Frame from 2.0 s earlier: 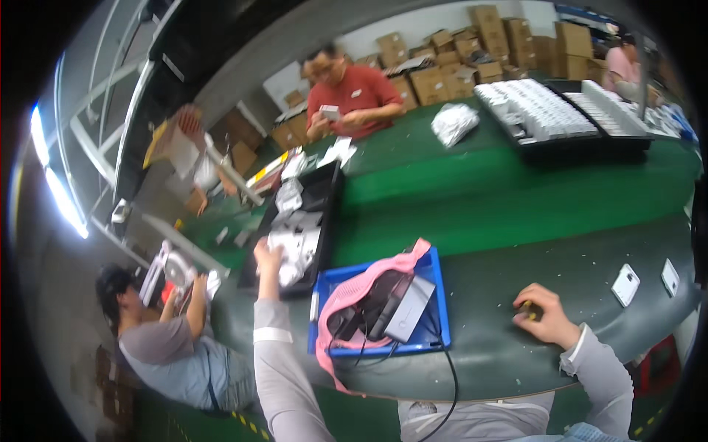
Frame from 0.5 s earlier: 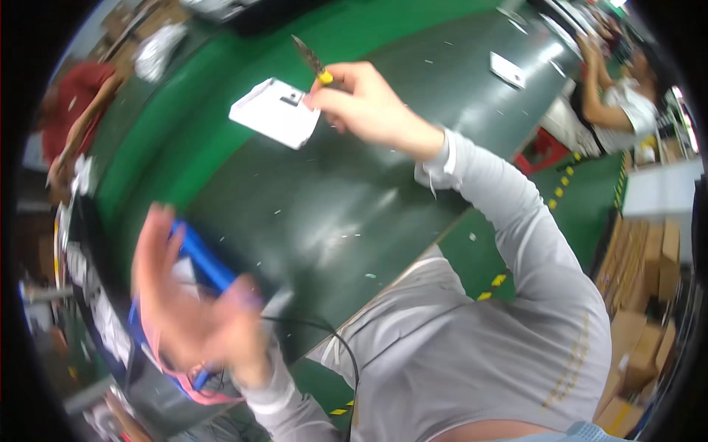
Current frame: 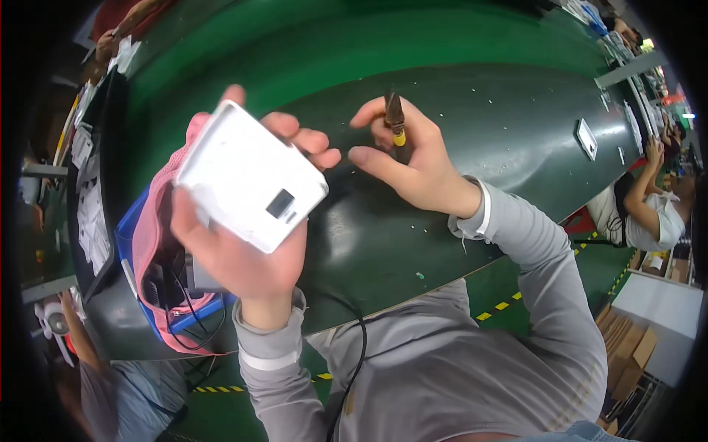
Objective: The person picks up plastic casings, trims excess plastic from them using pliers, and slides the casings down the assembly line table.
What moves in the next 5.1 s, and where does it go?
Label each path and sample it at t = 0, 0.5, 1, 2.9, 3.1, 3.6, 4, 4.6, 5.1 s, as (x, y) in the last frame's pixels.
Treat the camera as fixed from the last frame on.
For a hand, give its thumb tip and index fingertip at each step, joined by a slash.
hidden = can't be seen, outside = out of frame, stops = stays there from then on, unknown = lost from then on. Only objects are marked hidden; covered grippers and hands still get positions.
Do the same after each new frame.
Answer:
pliers with black and yellow handles: (398, 134) (399, 196) (347, 239) (450, 136) (424, 136) (582, 146) (603, 145) (454, 115) (453, 113)
white plastic casing: (250, 177) (271, 194) (304, 195) (197, 240) (101, 236) hidden hidden hidden hidden
white plastic casing: (586, 139) (586, 139) (586, 139) (586, 139) (586, 139) (586, 139) (589, 141) (448, 157) (445, 154)
gray and black power bank: (206, 276) (206, 276) (206, 276) (206, 276) (206, 276) (206, 276) (206, 276) (213, 238) (214, 241)
left hand: (152, 206)/(236, 93) (178, 213)/(262, 99) (206, 221)/(290, 104) (129, 278)/(157, 155) (58, 239)/(88, 188) (167, 104)/(169, 108) (82, 192)/(79, 182) (209, 262)/(199, 253) (233, 272)/(195, 258)
right hand: (352, 163)/(359, 131) (371, 229)/(364, 196) (345, 273)/(377, 258) (400, 166)/(392, 171) (419, 148)/(430, 124) (575, 151)/(582, 151) (594, 153)/(598, 154) (462, 126)/(463, 114) (456, 126)/(458, 117)

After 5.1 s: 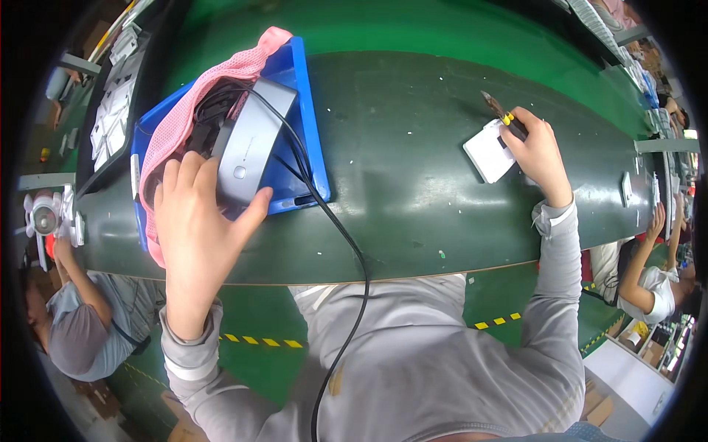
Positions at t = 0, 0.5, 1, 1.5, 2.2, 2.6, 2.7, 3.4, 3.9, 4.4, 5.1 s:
pliers with black and yellow handles: (507, 118) (505, 120) (506, 118) (505, 116) (487, 101) (456, 109) (482, 103) (414, 164) (415, 167) (414, 166) (424, 179)
white plastic casing: (490, 151) (489, 153) (488, 152) (488, 150) (479, 151) (421, 108) (363, 85) (391, 100) (391, 104) (396, 105) (400, 90)
gray and black power bank: (254, 141) (248, 151) (245, 164) (235, 167) (239, 174) stops
left hand: (253, 191)/(218, 162) (206, 206)/(207, 153) (231, 226)/(214, 168) (189, 167)/(186, 173) (506, 184)/(465, 39) (433, 121)/(406, 23) (270, 54)/(371, 10) (304, 45)/(414, 30) (302, 48)/(412, 34) (323, 52)/(416, 37) (345, 107)/(396, 50)
right hand: (507, 129)/(509, 123) (505, 131)/(508, 124) (505, 129)/(509, 123) (505, 128)/(508, 121) (470, 115)/(462, 116) (436, 116)/(426, 123) (466, 100)/(443, 104) (407, 189)/(406, 199) (408, 197)/(405, 202) (407, 193)/(412, 204) (399, 194)/(403, 174)

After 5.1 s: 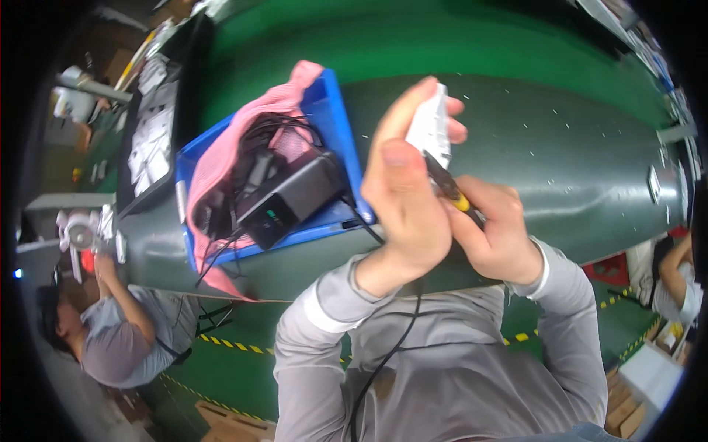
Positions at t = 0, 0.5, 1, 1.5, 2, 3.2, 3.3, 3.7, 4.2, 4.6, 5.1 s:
pliers with black and yellow handles: (459, 200) (519, 154) (492, 177) (492, 170) (483, 167) (483, 167) (483, 167) (489, 156) (527, 166) (617, 146) (657, 189)
white plastic casing: (430, 130) (383, 143) (141, 144) hidden hidden hidden hidden hidden hidden hidden hidden
left hand: (385, 146)/(422, 82) (308, 132)/(360, 76) (133, 146)/(134, 141) (149, 126)/(135, 108) (496, 316)/(523, 273) (516, 317)/(517, 309) (515, 278)/(518, 253) (474, 208)/(479, 193) (474, 213)/(487, 207) (470, 207)/(480, 200) (462, 222)/(473, 209)
right hand: (437, 214)/(440, 195) (500, 156)/(482, 172) (494, 182)/(498, 161) (488, 180)/(492, 157) (494, 308)/(497, 292) (506, 293)/(483, 257) (518, 227)/(508, 175) (507, 206)/(499, 136) (533, 194)/(537, 171) (598, 157)/(613, 144) (644, 193)/(658, 177)

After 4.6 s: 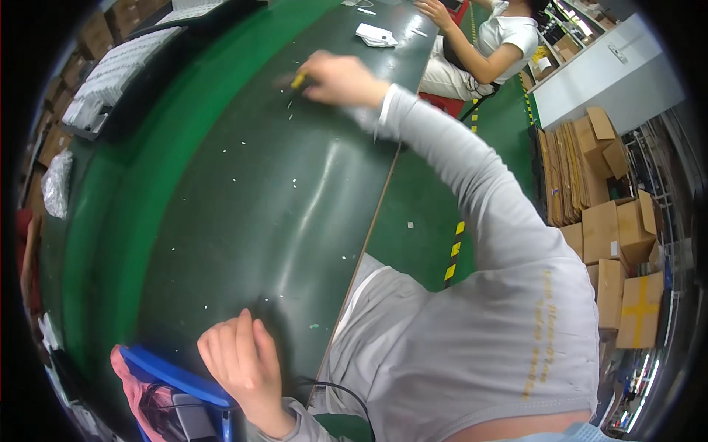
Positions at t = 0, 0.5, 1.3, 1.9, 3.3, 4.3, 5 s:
pliers with black and yellow handles: (299, 81) (389, 34) (223, 247) (189, 249) (207, 380) (210, 377) (216, 352)
white plastic casing: (377, 42) (378, 43) (315, 110) (216, 278) stops
white plastic casing: (374, 33) (377, 34) (194, 300) (132, 393) (142, 413) (142, 405) outside
left hand: (250, 322)/(245, 316) (264, 330)/(253, 320) (251, 302)/(242, 298) (183, 340)/(112, 331) outside/(110, 332) outside/(111, 331) unknown
right hand: (300, 110)/(298, 82) (385, 52)/(383, 25) (259, 252)/(210, 228) (229, 289)/(175, 238) (221, 403)/(236, 382) (224, 401)/(239, 378) (230, 370)/(215, 345)

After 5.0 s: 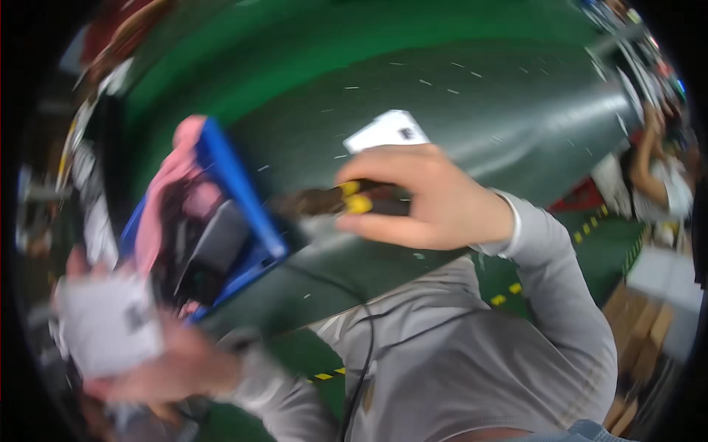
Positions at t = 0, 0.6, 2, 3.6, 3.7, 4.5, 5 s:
pliers with black and yellow handles: (352, 198) (411, 155) (361, 192) (361, 203) (358, 209) (354, 165) (338, 169)
white plastic casing: (385, 133) (385, 133) (298, 158) (309, 162) (306, 169) (98, 301) hidden
left hand: (78, 367)/(63, 274) (89, 237)/(79, 243) (202, 182)/(295, 87) (237, 194)/(307, 100) (237, 200)/(298, 106) (84, 301)/(79, 283) (84, 246)/(81, 243)
right hand: (351, 225)/(352, 192) (407, 185)/(380, 130) (365, 226)/(360, 224) (361, 232)/(371, 227) (360, 235)/(367, 228) (372, 174)/(360, 145) (346, 186)/(336, 159)

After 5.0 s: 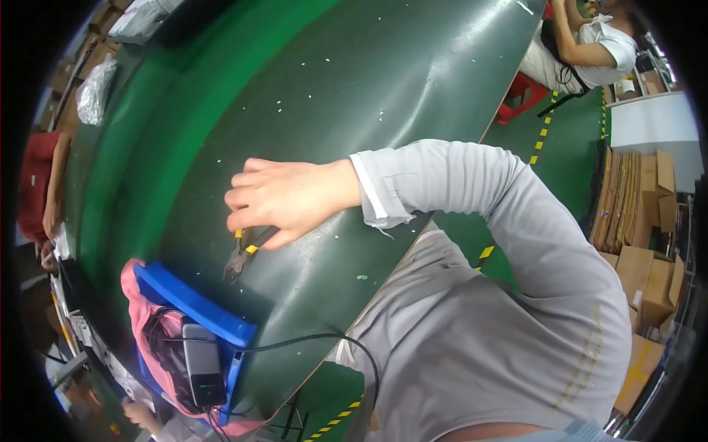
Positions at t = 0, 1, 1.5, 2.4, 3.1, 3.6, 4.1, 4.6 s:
pliers with black and yellow handles: (246, 243) (280, 223) (280, 223) (271, 234) (243, 268) (242, 317) (239, 319) (245, 311)
white plastic casing: hidden (524, 18) (488, 22) (156, 323) (172, 318) (179, 311) (184, 305) (187, 304)
left hand: (120, 386)/(116, 385) (302, 235)/(300, 231) (290, 229)/(282, 219) (132, 345)/(127, 243) (158, 378)/(133, 256) (163, 384)/(139, 252) stops
right hand: (271, 242)/(246, 226) (318, 81)/(308, 61) (481, 21)/(486, 20) (333, 224)/(257, 201) (273, 302)/(240, 272) (276, 338)/(263, 305) (271, 339)/(265, 305) (277, 331)/(263, 296)

